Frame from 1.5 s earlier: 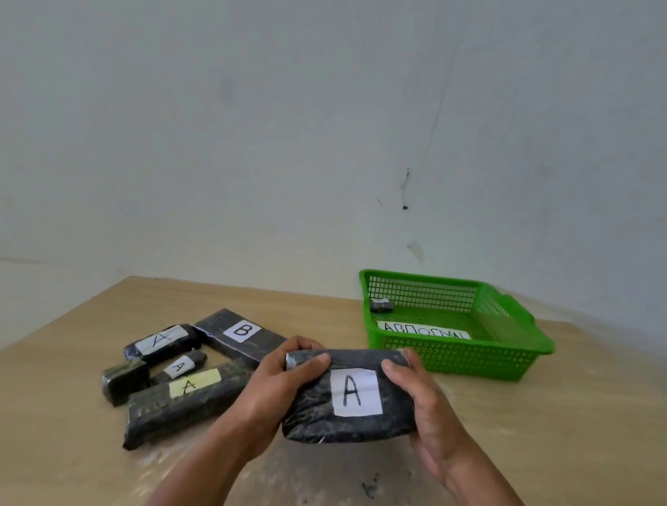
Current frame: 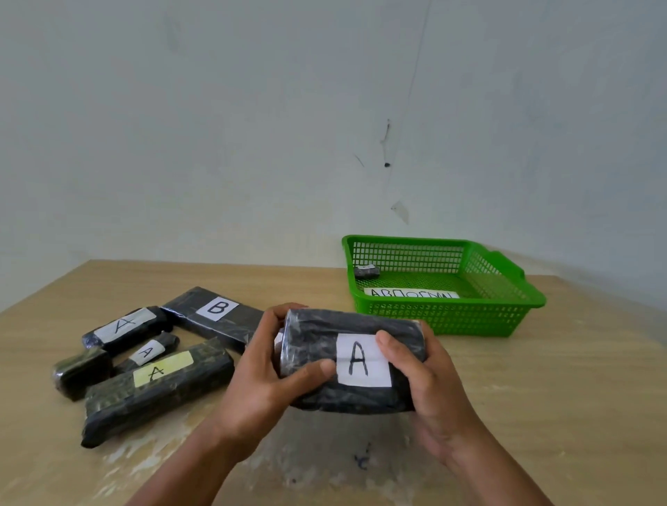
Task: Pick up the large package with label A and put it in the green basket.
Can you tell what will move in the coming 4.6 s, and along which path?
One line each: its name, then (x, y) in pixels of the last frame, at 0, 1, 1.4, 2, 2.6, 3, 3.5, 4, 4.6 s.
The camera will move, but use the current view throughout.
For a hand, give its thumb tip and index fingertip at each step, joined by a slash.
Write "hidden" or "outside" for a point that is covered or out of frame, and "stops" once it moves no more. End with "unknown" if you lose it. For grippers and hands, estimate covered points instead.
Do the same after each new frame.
large black package with white label A: (352, 361) (344, 351) (340, 345) (352, 399) (341, 335) (347, 332) (342, 349) (330, 352) (360, 368)
left hand: (334, 373)/(312, 319) (332, 383)/(313, 318) (298, 336)/(281, 300) (339, 353)/(327, 326) (340, 368)/(306, 297) (351, 370)/(317, 304) (340, 376)/(307, 338) (346, 367)/(310, 317) (300, 334)/(315, 327)
right hand: (374, 342)/(378, 332) (360, 384)/(378, 314) (366, 363)/(378, 340) (361, 356)/(361, 344) (377, 350)/(373, 309) (376, 351)/(378, 320) (350, 372)/(366, 333) (359, 371)/(343, 348) (396, 348)/(374, 324)

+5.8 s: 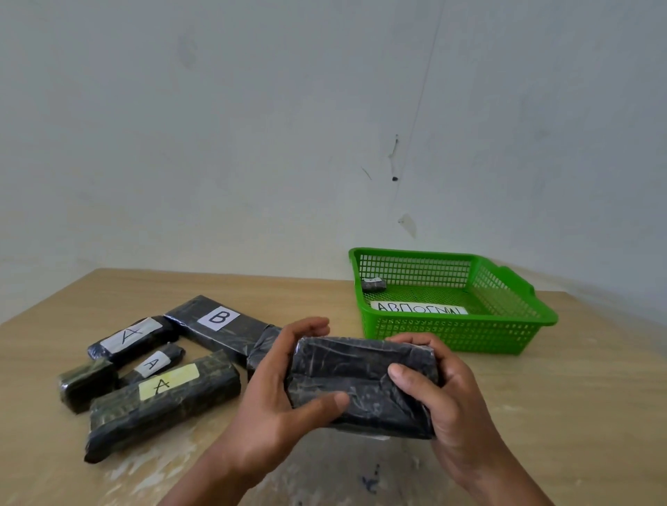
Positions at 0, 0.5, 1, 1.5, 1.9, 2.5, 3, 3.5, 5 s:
large black package with white label A: (361, 386) (346, 362) (354, 367) (350, 377) (344, 387) (363, 410) (371, 379) (369, 382) (361, 388)
left hand: (346, 403)/(329, 334) (317, 345)/(291, 305) (357, 409)/(317, 301) (340, 372)/(318, 305) (337, 370)/(316, 316) (362, 395)/(354, 334) (340, 382)/(345, 342) (335, 379)/(346, 342) (342, 373)/(327, 340)
right hand: (390, 375)/(389, 351) (381, 396)/(391, 371) (372, 389)/(374, 342) (359, 397)/(372, 354) (354, 385)/(367, 358) (370, 360)/(371, 332) (383, 360)/(390, 343) (361, 381)/(402, 330) (394, 362)/(393, 354)

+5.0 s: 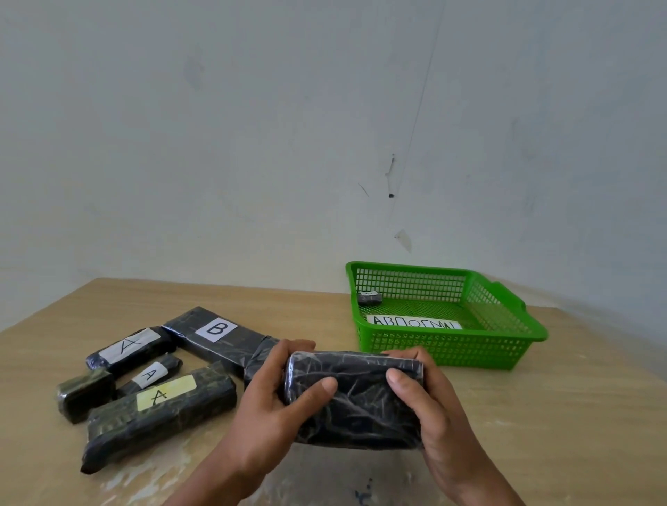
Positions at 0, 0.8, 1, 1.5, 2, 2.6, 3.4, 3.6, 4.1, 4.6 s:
large black package with white label A: (354, 401) (352, 383) (354, 382) (352, 389) (351, 398) (354, 394) (345, 442) (348, 443) (364, 407) (340, 363)
left hand: (336, 385)/(322, 353) (340, 405)/(319, 352) (338, 404)/(319, 342) (335, 388)/(320, 324) (328, 388)/(318, 357) (337, 381)/(314, 334) (335, 388)/(334, 359) (338, 387)/(335, 362) (351, 425)/(342, 340) (336, 412)/(319, 321)
right hand: (386, 375)/(386, 368) (379, 389)/(387, 335) (377, 392)/(393, 319) (401, 363)/(394, 315) (386, 392)/(381, 359) (372, 388)/(381, 366) (350, 385)/(346, 354) (343, 377)/(349, 357) (373, 356)/(380, 333) (354, 394)/(368, 329)

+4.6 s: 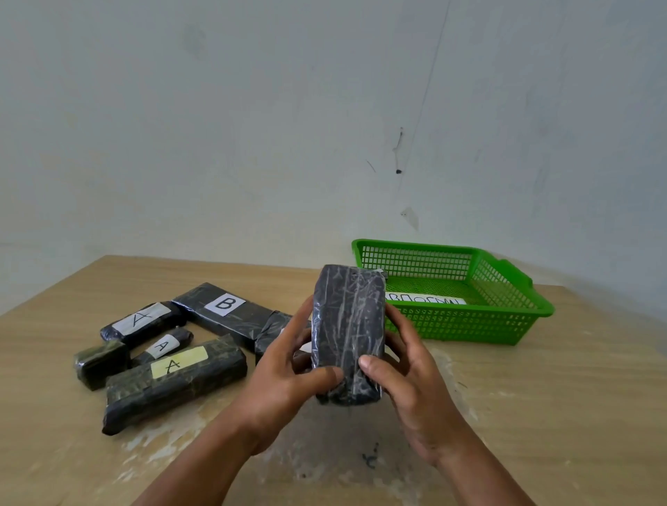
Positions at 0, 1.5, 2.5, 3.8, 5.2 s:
large black package with white label A: (349, 334) (362, 341) (361, 348) (367, 328) (360, 361)
left hand: (345, 380)/(328, 294) (314, 327)/(325, 314) (344, 346)/(335, 315) (345, 352)/(307, 285) (343, 358)/(321, 327)
right hand: (362, 363)/(376, 302) (400, 339)/(394, 310) (377, 356)/(394, 292) (387, 342)/(421, 304) (377, 357)/(399, 331)

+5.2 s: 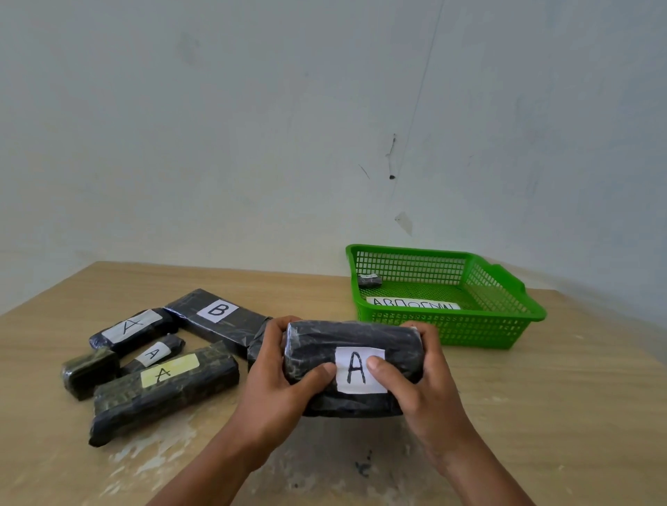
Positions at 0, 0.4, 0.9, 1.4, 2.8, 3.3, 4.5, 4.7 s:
large black package with white label A: (352, 367) (350, 375) (345, 374) (339, 365) (345, 356) (356, 353) (356, 362) (355, 360)
left hand: (336, 364)/(314, 333) (330, 348)/(308, 340) (321, 350)/(305, 340) (306, 331)/(296, 321) (330, 363)/(314, 321) (326, 357)/(314, 325) (329, 349)/(320, 315) (328, 361)/(316, 327)
right hand: (370, 364)/(392, 337) (377, 351)/(392, 341) (390, 351)/(388, 343) (398, 364)/(384, 331) (368, 365)/(386, 320) (376, 361)/(401, 304) (393, 357)/(400, 326) (374, 363)/(387, 320)

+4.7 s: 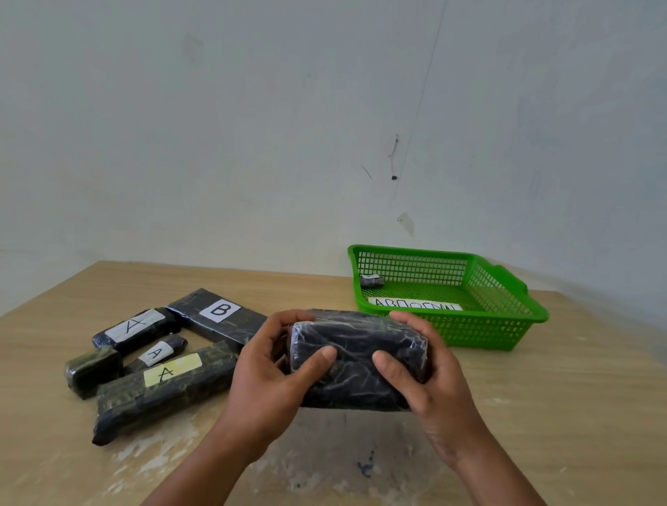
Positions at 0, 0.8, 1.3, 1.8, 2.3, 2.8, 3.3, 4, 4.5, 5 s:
large black package with white label A: (357, 360) (361, 345) (343, 345) (368, 318) (358, 322) (366, 363) (346, 359) (381, 266) (439, 240) (433, 278)
left hand: (331, 361)/(318, 327) (313, 327)/(314, 303) (323, 332)/(324, 317) (337, 353)/(320, 303) (327, 342)/(321, 319) (335, 348)/(326, 324) (326, 337)/(312, 327) (345, 249)/(329, 252) (404, 249)/(393, 227) (404, 280)/(393, 253)
right hand: (377, 363)/(390, 321) (401, 329)/(392, 318) (392, 342)/(389, 322) (389, 335)/(381, 322) (410, 343)/(400, 303) (382, 371)/(370, 329) (394, 372)/(376, 336) (397, 311)/(424, 220) (465, 262)/(467, 223) (456, 289)/(448, 265)

